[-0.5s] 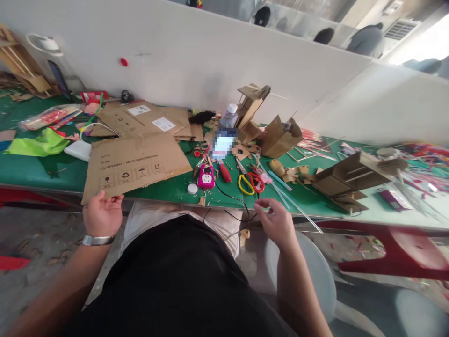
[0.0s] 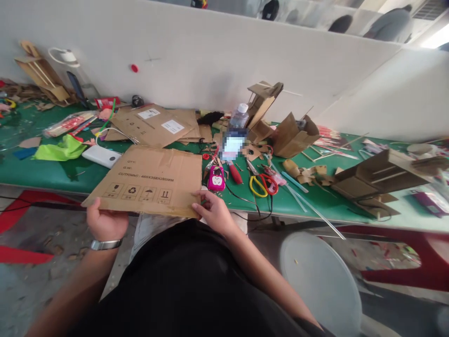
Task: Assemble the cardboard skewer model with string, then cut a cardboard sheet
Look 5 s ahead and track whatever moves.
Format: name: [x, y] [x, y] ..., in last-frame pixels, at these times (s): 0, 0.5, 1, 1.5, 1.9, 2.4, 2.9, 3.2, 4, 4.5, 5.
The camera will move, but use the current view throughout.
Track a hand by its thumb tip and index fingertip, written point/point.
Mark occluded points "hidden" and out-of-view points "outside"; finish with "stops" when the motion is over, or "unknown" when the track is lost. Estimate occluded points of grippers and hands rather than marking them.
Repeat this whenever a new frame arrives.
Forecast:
printed brown cardboard sheet: [151, 180] [151, 177] [156, 176] [159, 176] [158, 176] [159, 178] [155, 179] stops
left hand: [104, 197]/[111, 193] [175, 209]/[175, 222] [166, 208]/[167, 219] [155, 209]/[159, 214] [153, 209]/[157, 215] [152, 212]/[150, 220] [152, 216]/[152, 224] [163, 222]/[164, 227] [176, 219]/[179, 220] [175, 222]/[171, 237] [175, 210]/[174, 226]
right hand: [192, 205]/[192, 195] [187, 202]/[189, 194] [196, 201]/[199, 195] [201, 199]/[204, 196] [197, 202]/[202, 197] [189, 207]/[195, 199] [189, 208]/[194, 199] [188, 207]/[193, 198] [179, 218]/[175, 209] [182, 209]/[179, 208] [184, 210]/[181, 208]

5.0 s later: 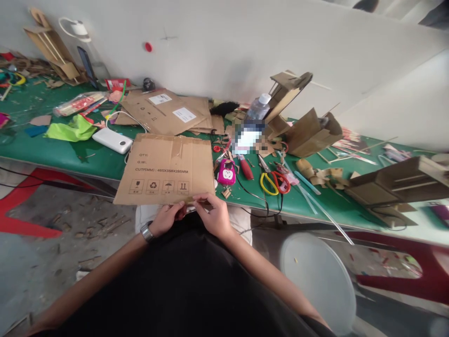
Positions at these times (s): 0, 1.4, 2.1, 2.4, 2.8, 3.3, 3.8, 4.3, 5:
printed brown cardboard sheet: [168, 169] [165, 167] [163, 169] [162, 170] [161, 169] [158, 168] [156, 167] [157, 168] [156, 165]
left hand: [185, 201]/[183, 216] [190, 198]/[188, 212] [192, 201]/[191, 214] [193, 202]/[192, 214] [188, 200]/[187, 214] [181, 198]/[182, 213] [173, 194]/[181, 210] [178, 201]/[182, 210] [182, 208]/[179, 219]
right hand: [196, 202]/[193, 200] [198, 206]/[196, 191] [194, 204]/[194, 202] [199, 202]/[198, 205] [209, 195]/[208, 199] [217, 190]/[221, 192] [268, 183]/[272, 174] [224, 195]/[221, 194] [189, 206]/[182, 205]

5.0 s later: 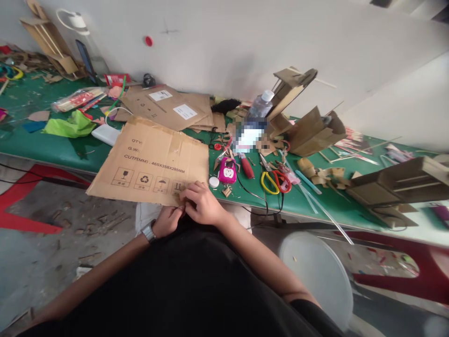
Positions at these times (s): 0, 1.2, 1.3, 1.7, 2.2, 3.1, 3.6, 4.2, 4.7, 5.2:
printed brown cardboard sheet: [156, 162] [152, 160] [152, 159] [151, 159] [151, 159] [147, 156] [148, 154] [148, 148] [145, 151] [148, 142]

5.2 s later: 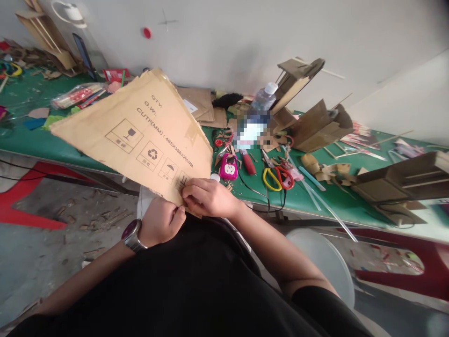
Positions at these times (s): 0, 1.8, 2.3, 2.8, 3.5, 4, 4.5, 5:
printed brown cardboard sheet: [146, 138] [143, 138] [134, 137] [127, 145] [147, 166] [148, 166] stops
left hand: [184, 206]/[176, 219] [173, 196]/[173, 213] [168, 196]/[171, 212] [168, 197]/[172, 208] [174, 196]/[183, 205] [166, 194]/[180, 209] [183, 200]/[183, 213] [186, 202]/[187, 213]
right hand: [186, 198]/[185, 200] [189, 200]/[188, 187] [205, 187]/[205, 181] [197, 196]/[199, 185] [196, 201]/[199, 188] [200, 197]/[201, 188] [189, 201]/[191, 201] [192, 200]/[190, 202]

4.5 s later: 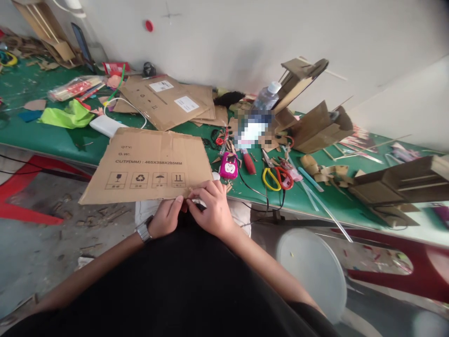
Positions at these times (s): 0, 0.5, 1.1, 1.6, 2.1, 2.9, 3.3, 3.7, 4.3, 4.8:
right hand: [190, 199]/[191, 199] [192, 198]/[191, 200] [192, 201]/[191, 202] [197, 198]/[194, 201] [200, 200]/[199, 198] [190, 201]/[190, 201] [186, 204]/[184, 205] [186, 205]/[190, 209] [192, 204]/[186, 205] [193, 200]/[191, 204]

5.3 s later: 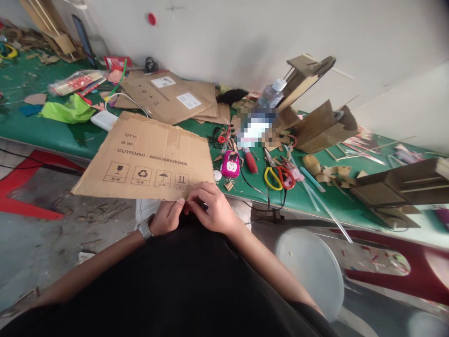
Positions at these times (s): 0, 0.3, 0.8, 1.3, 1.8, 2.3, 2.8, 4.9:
left hand: [184, 198]/[184, 215] [184, 198]/[185, 215] [177, 193]/[186, 208] [174, 195]/[179, 209] [173, 191]/[178, 205] [173, 192]/[180, 208] [175, 193]/[179, 210] [183, 189]/[176, 207]
right hand: [191, 200]/[191, 205] [192, 201]/[192, 205] [209, 195]/[207, 197] [223, 184]/[222, 187] [210, 198]/[217, 180] [208, 194]/[204, 196] [219, 184]/[218, 184] [289, 201]/[290, 202]

